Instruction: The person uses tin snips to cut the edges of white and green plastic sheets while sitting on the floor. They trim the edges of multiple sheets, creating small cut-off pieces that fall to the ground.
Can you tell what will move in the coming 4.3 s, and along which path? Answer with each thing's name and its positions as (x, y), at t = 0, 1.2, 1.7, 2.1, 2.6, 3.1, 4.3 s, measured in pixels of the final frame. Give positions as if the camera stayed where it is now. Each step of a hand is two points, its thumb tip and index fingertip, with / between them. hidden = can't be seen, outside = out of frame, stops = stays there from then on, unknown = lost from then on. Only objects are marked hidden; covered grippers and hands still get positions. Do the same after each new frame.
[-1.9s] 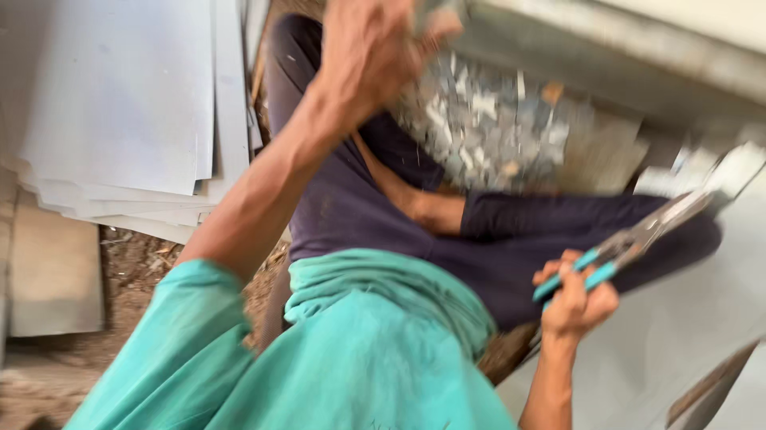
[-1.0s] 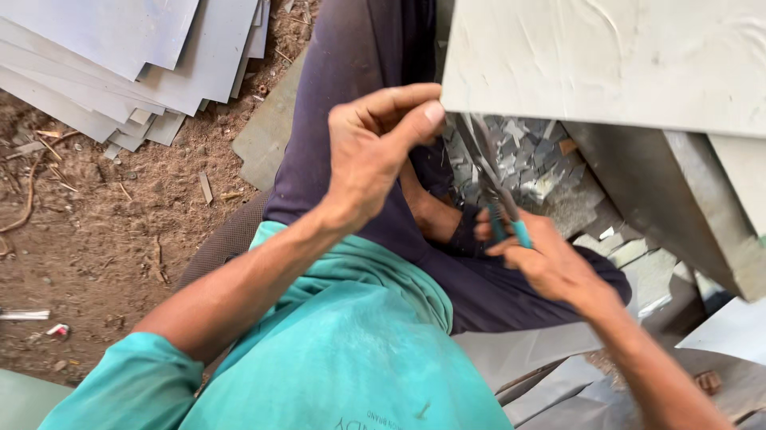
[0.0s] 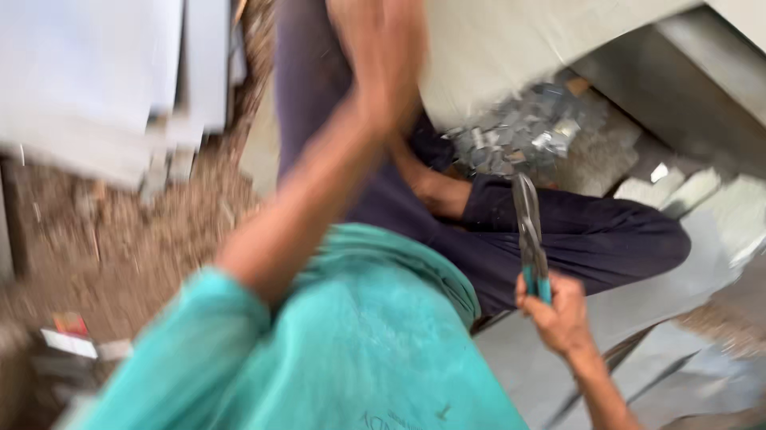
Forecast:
tin snips with teal handles: (531, 245) (516, 220) (541, 258) (542, 255) (484, 255) (481, 205) (544, 245)
wrinkled white sheet with blue smudges: hidden (602, 158) (487, 114) (480, 102) (545, 131) (571, 122) (524, 90)
right hand: (523, 293)/(518, 291) (520, 275)/(513, 274) (497, 299)/(491, 273) (503, 289)/(491, 282) (486, 320)/(470, 286) (470, 286)/(456, 227) (498, 282)/(499, 242)

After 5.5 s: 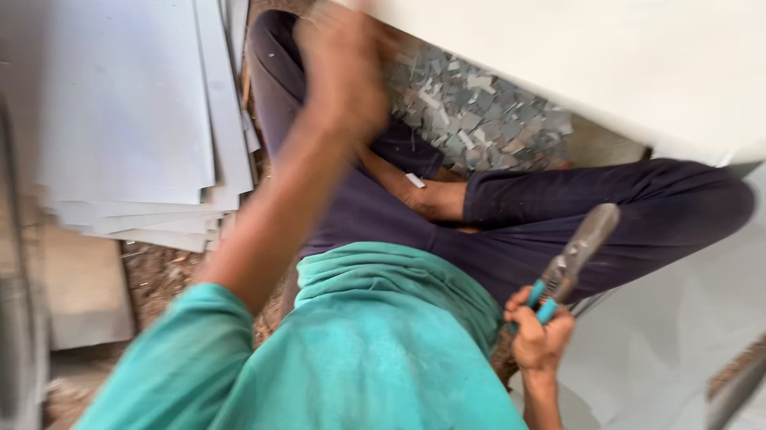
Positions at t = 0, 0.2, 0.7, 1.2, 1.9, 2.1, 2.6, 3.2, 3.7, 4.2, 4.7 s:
tin snips with teal handles: (567, 265) (513, 232) (463, 204) (462, 198) (535, 218) (534, 219) (531, 214) (528, 216) (545, 219) (476, 247) (392, 168)
wrinkled white sheet with blue smudges: (610, 62) (526, 52) (505, 89) (525, 103) (436, 123) (436, 122) (409, 96) (440, 114) (440, 127) (394, 115) (362, 77)
left hand: (369, 18)/(392, 51) (494, 63)/(516, 82) (407, 136)/(415, 120) (415, 87)/(413, 84) (521, 156)/(527, 153) (516, 161)/(524, 156) (515, 141)/(506, 137) (538, 147)/(546, 142) (542, 161)/(551, 162) (362, 108)/(367, 118) (324, 135)/(303, 96)
right hand: (522, 307)/(516, 299) (487, 288)/(476, 278) (452, 270)/(442, 245) (455, 259)/(454, 256) (500, 291)/(492, 242) (506, 290)/(497, 258) (543, 277)/(544, 273) (488, 275)/(481, 252) (511, 272)/(502, 263) (479, 301)/(463, 272) (417, 229)/(400, 203)

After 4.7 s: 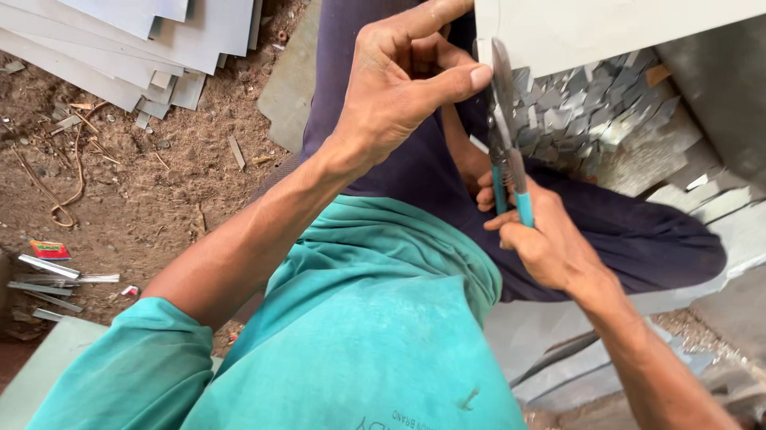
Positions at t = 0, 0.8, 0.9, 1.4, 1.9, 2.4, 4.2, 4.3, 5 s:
tin snips with teal handles: (505, 141) (538, 273) (527, 254) (514, 175) (493, 246) (540, 247) (549, 248) (543, 253) (547, 217)
wrinkled white sheet with blue smudges: (604, 29) (684, 118) (699, 123) (695, 132) (725, 152) outside hidden hidden hidden
left hand: (483, 73)/outside (566, 95)/(566, 55) (559, 40)/(559, 19) (533, 95)/(510, 61) (627, 107)/(660, 44) outside (722, 70)/outside (722, 14)/outside (617, 101)/(615, 88)
right hand: (508, 230)/(486, 182) (520, 323)/(510, 295) (513, 315)/(501, 284) (498, 258)/(484, 215) (490, 301)/(482, 297) (492, 294)/(489, 289) (505, 283)/(491, 269) (506, 285)/(492, 271) (500, 268)/(491, 250)

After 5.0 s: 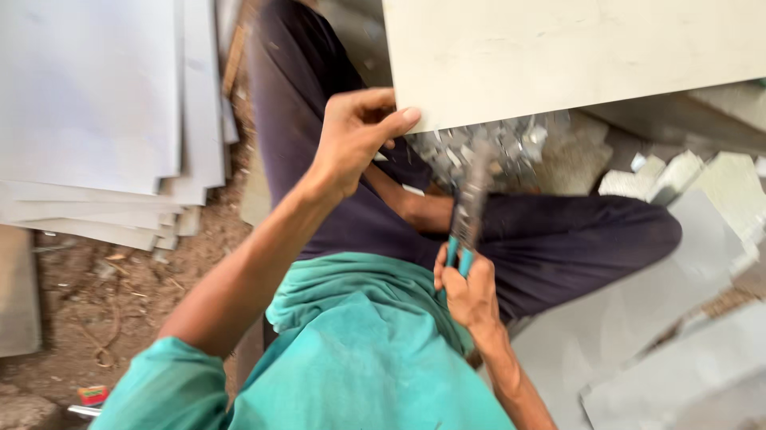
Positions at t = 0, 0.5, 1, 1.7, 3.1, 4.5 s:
tin snips with teal handles: (468, 215) (459, 206) (464, 223) (495, 237) (514, 242) (405, 180)
smooth white sheet: (569, 54) (534, 104) (476, 131) (412, 143) (465, 149) (405, 92)
left hand: (417, 102)/(419, 97) (413, 146)/(409, 107) (393, 103)/(394, 137) (493, 181)/(496, 176) (539, 190)/(536, 181) (354, 139)/(334, 94)
right hand: (449, 273)/(438, 260) (457, 270)/(446, 250) (479, 272)/(472, 261) (452, 300)/(456, 254) (470, 285)/(465, 264) (427, 239)/(412, 217)

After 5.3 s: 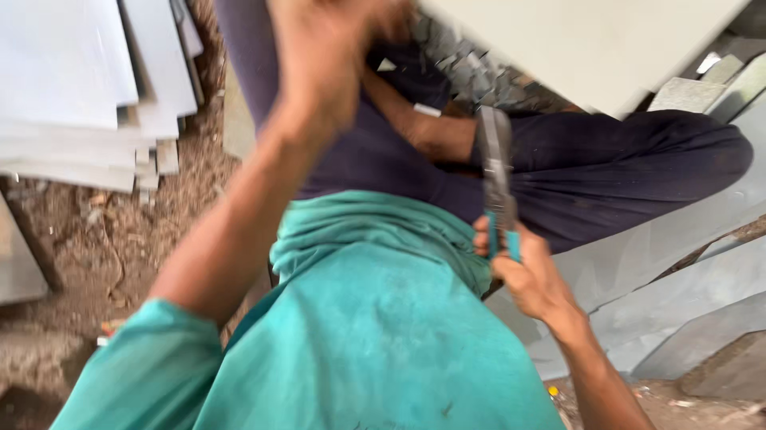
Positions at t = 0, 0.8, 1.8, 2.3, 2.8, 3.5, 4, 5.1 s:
tin snips with teal handles: (499, 193) (465, 211) (476, 103) (481, 80) (538, 179) (509, 130) (534, 167) (501, 191)
smooth white sheet: (592, 42) (589, 53) outside outside outside (592, 29) (542, 48) hidden
left hand: (416, 33)/(414, 27) outside (368, 14)/outside outside outside (458, 49)/(463, 44) outside/(444, 25) unknown
right hand: (500, 263)/(480, 230) (471, 265)/(468, 260) (503, 181)/(480, 154) (535, 129)/(530, 133) (522, 237)/(508, 237) (519, 198)/(508, 184) (531, 231)/(514, 212) (489, 250)/(471, 213)

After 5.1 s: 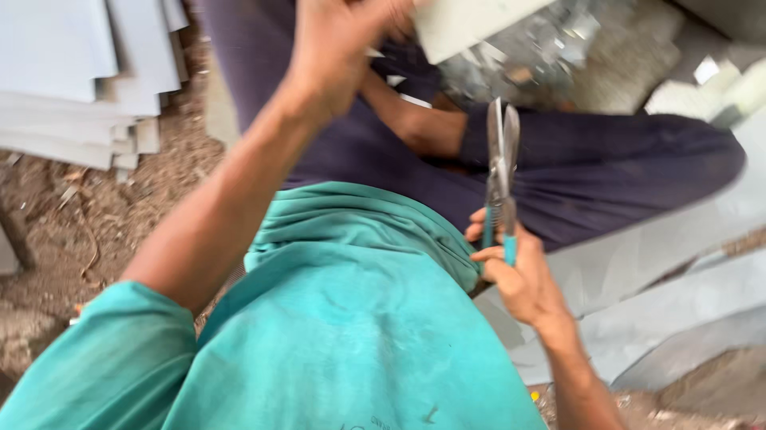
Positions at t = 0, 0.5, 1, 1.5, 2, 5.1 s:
tin snips with teal handles: (500, 189) (461, 99) (476, 112) (540, 170) (545, 179) (541, 131)
smooth white sheet: hidden outside outside (565, 21) (652, 13) hidden
right hand: (485, 250)/(469, 212) (480, 192)/(456, 140) (488, 180)/(485, 177) (497, 233)/(485, 222) (492, 230)/(491, 201) (484, 188)/(470, 172)

